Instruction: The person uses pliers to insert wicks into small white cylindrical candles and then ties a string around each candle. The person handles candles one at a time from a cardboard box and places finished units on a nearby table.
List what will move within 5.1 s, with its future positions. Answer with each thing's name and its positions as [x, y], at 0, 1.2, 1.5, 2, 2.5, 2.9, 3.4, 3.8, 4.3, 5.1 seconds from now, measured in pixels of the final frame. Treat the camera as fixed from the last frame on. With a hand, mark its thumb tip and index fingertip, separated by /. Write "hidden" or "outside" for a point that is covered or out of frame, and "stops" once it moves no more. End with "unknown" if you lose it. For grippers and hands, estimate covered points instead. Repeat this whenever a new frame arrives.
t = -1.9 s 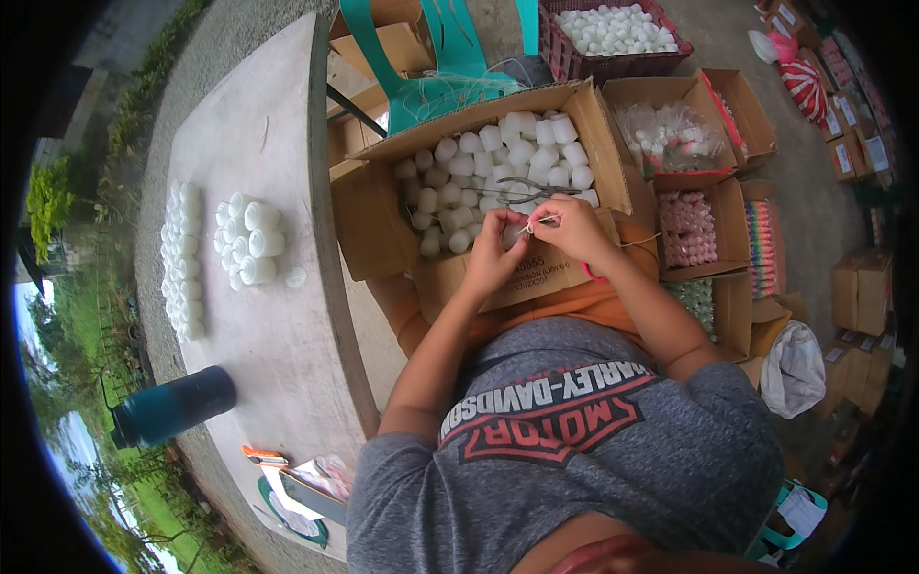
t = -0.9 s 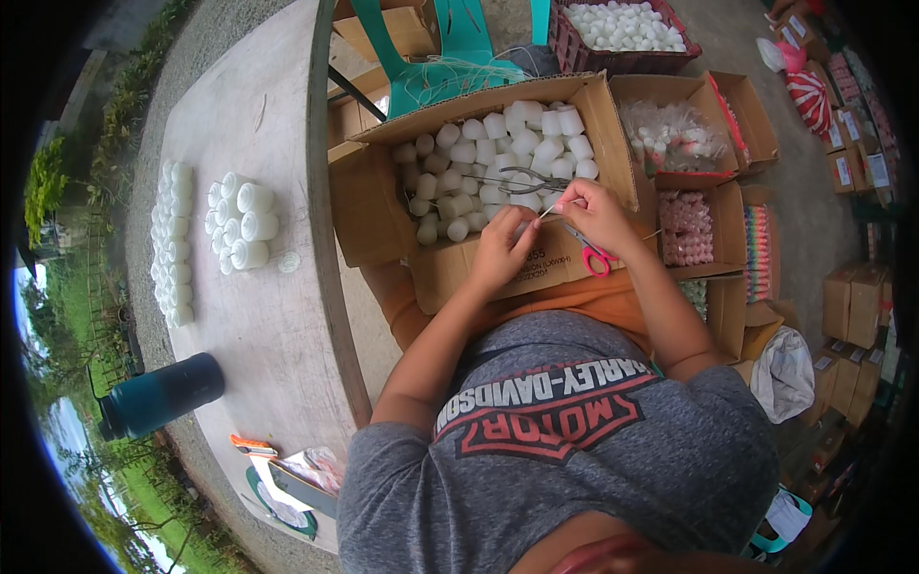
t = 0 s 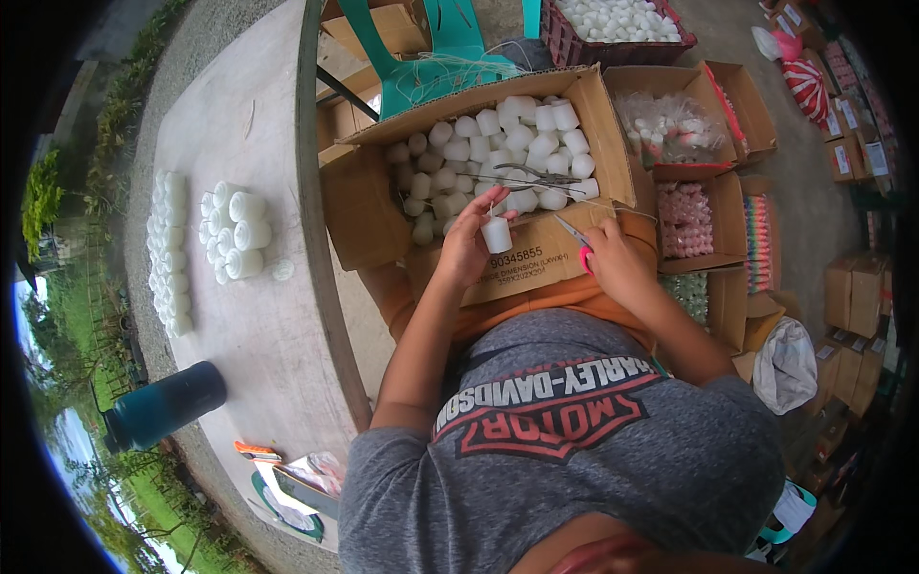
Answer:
pink-handled scissors: [582, 245] [543, 254] [555, 256] [528, 223] stops
white wick string: [503, 201] [491, 217] [551, 208] [570, 214] [609, 250] [612, 271] [491, 212] [659, 235] [644, 219] [730, 264]
white cylindrical candle: hidden hidden hidden hidden hidden [453, 164] [457, 193] [473, 203] [482, 209] [608, 267]
left hand: [487, 216]/[500, 188] [487, 223]/[500, 198] [494, 222]/[502, 204] [412, 215]/[418, 210] [430, 196]/[434, 184] [441, 161]/[443, 156] [420, 194]/[453, 169] [443, 209]/[449, 172] [469, 222]/[460, 180] [603, 290]/[615, 254]
right hand: [592, 256]/[593, 240] [546, 266]/[544, 246] [564, 259]/[557, 234] [726, 217]/[725, 216] [798, 259]/[799, 254] [710, 194]/[709, 170] [524, 229]/[514, 215] [524, 232]/[521, 219] [523, 225]/[528, 212] unknown

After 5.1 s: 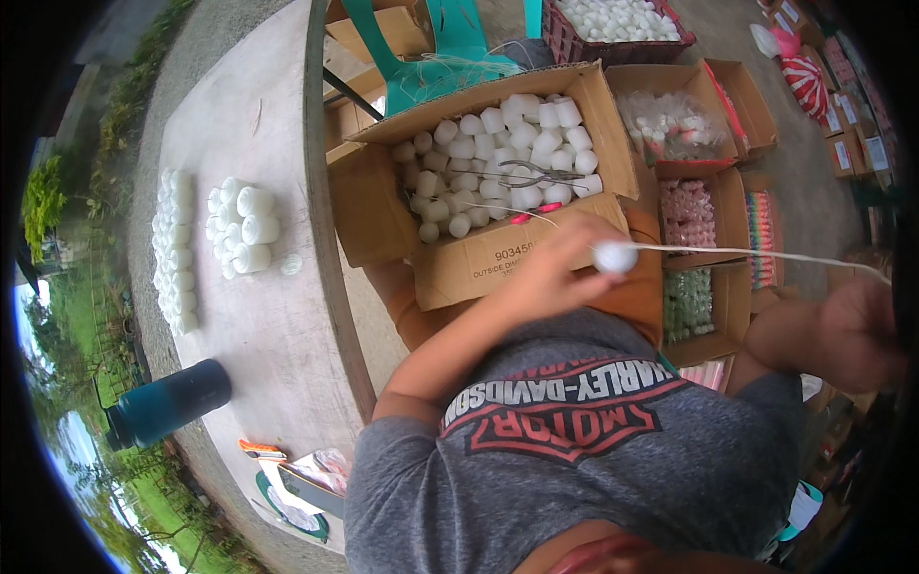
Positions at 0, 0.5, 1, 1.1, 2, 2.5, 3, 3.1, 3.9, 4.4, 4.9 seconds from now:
pink-handled scissors: [531, 215] [531, 215] [531, 215] [531, 215] [531, 215] [543, 216] [568, 231] [567, 229] [493, 227] [487, 215] [491, 215]
white wick string: [732, 251] [659, 188] [652, 196] [642, 185] [571, 159] [540, 169] [539, 172] [537, 171] [540, 172] [544, 185] [548, 187]
white cylindrical candle: hidden hidden [450, 244] [456, 251] [483, 259] [452, 244] [459, 232] [471, 225] [482, 191] [493, 196] [503, 203]
white cylindrical candle: [613, 257] [436, 181] [441, 195] [439, 197] [489, 207] [446, 195] [441, 196] [444, 192] [428, 170] [446, 181] [455, 182]
left hand: [609, 280]/[620, 244] [449, 195]/[442, 169] [441, 174]/[449, 177] [432, 174]/[450, 182] [475, 190]/[502, 207] [427, 183]/[450, 180] [428, 174]/[434, 173] [430, 174]/[433, 171] [397, 158]/[408, 153] [414, 169]/[430, 165] [421, 172]/[436, 169]

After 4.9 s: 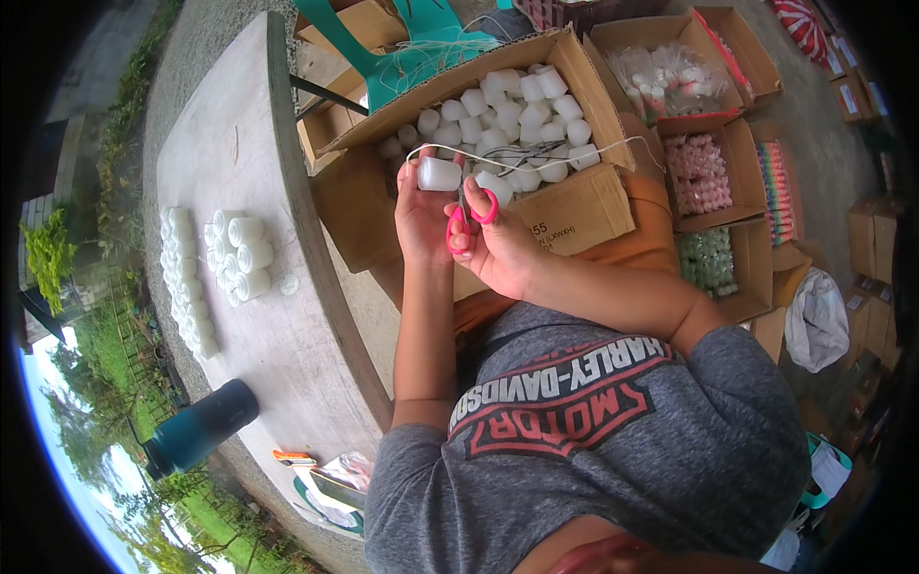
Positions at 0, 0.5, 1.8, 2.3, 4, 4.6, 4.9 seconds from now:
pink-handled scissors: [467, 214] [492, 238] [501, 220] [529, 233] [526, 244] stops
white wick string: [538, 166] [546, 204] [569, 198] [569, 173] [611, 168] [495, 174] [498, 188]
white cylindrical candle: [439, 175] [434, 204] [465, 230] [455, 212] [445, 178] [463, 183] [471, 188]
left hand: [403, 170]/[418, 165] [434, 183]/[436, 187] [461, 197]/[487, 194] [456, 185]/[455, 179] [422, 177]/[447, 168] [482, 204]/[451, 164] [487, 215]/[462, 172]
right hand: [476, 177]/[454, 212] [468, 234]/[480, 247] [494, 222]/[493, 235] [548, 240]/[547, 232] [499, 191]/[501, 183] [511, 182]/[502, 165] [512, 197]/[511, 184]

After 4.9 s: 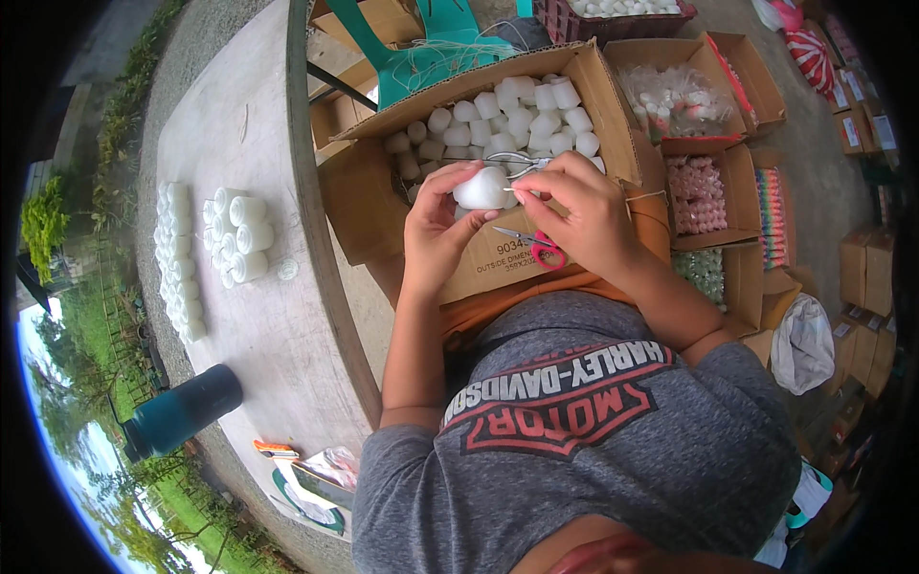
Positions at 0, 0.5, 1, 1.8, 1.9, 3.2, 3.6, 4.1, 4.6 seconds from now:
white wick string: [511, 189] [520, 198] [516, 192] [529, 192] [518, 190] [635, 212] [499, 204] [506, 200] [507, 225]
white cylindrical candle: [482, 188] [489, 197] [489, 199] [481, 199] [472, 196] [466, 213] [493, 230] [484, 226] [482, 236]
left hand: [495, 215]/[475, 171] [490, 220]/[487, 180] [502, 225]/[489, 178] [493, 225]/[466, 177] [488, 221]/[457, 175] [457, 201]/[468, 184] [491, 219]/[493, 200] [509, 214]/[517, 209] [505, 232]/[509, 232]
right hand: [524, 199]/[525, 186] [535, 205]/[540, 197] [530, 203]/[536, 193] [530, 199]/[531, 186] [536, 197]/[537, 184] [501, 207]/[496, 182] [517, 192]/[519, 183] [513, 198]/[516, 190] [527, 235]/[524, 229]

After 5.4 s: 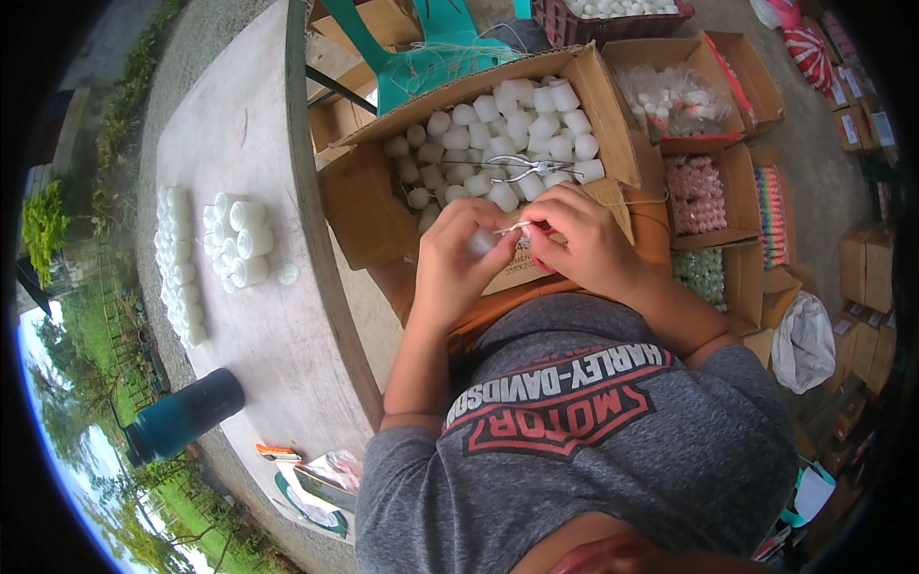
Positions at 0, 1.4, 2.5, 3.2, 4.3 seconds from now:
white wick string: [513, 227] [512, 222] [568, 244] [689, 238] [532, 162]
left hand: [513, 237]/[506, 226] [504, 225]/[490, 185] [451, 184]/[445, 202] [494, 155]/[479, 141] [481, 204]/[504, 171]
right hand: [530, 234]/[527, 218] [524, 229]/[522, 215] [656, 276]/[645, 259] unknown

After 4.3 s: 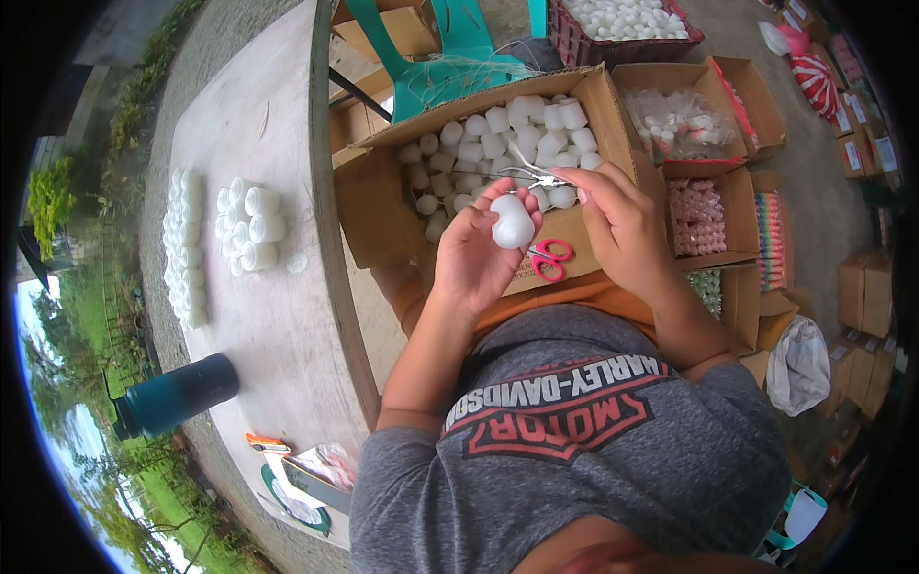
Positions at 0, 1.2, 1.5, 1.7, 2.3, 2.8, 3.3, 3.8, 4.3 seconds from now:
white wick string: [538, 169] [543, 216] [546, 219] [547, 219] [520, 219] [625, 211] [571, 131] [618, 207] [489, 184]
white cylindrical candle: [511, 222] [506, 220] [504, 222] [502, 222] [478, 214] [497, 218] [484, 214] stops
left hand: [489, 207]/[512, 178] [481, 219]/[501, 185] [480, 228]/[495, 190] [485, 234]/[493, 190] [492, 237]/[450, 197] [503, 237]/[469, 191] [480, 212]/[484, 210] [497, 210]/[496, 210] [454, 201]/[464, 197]
right hand: [584, 197]/[567, 176] [572, 221]/[567, 207] [571, 222]/[571, 210] [573, 222]/[573, 210] [535, 219]/[537, 206] [528, 233]/[528, 203] [605, 167]/[592, 152] [521, 218]/[523, 212] [510, 179]/[507, 181]

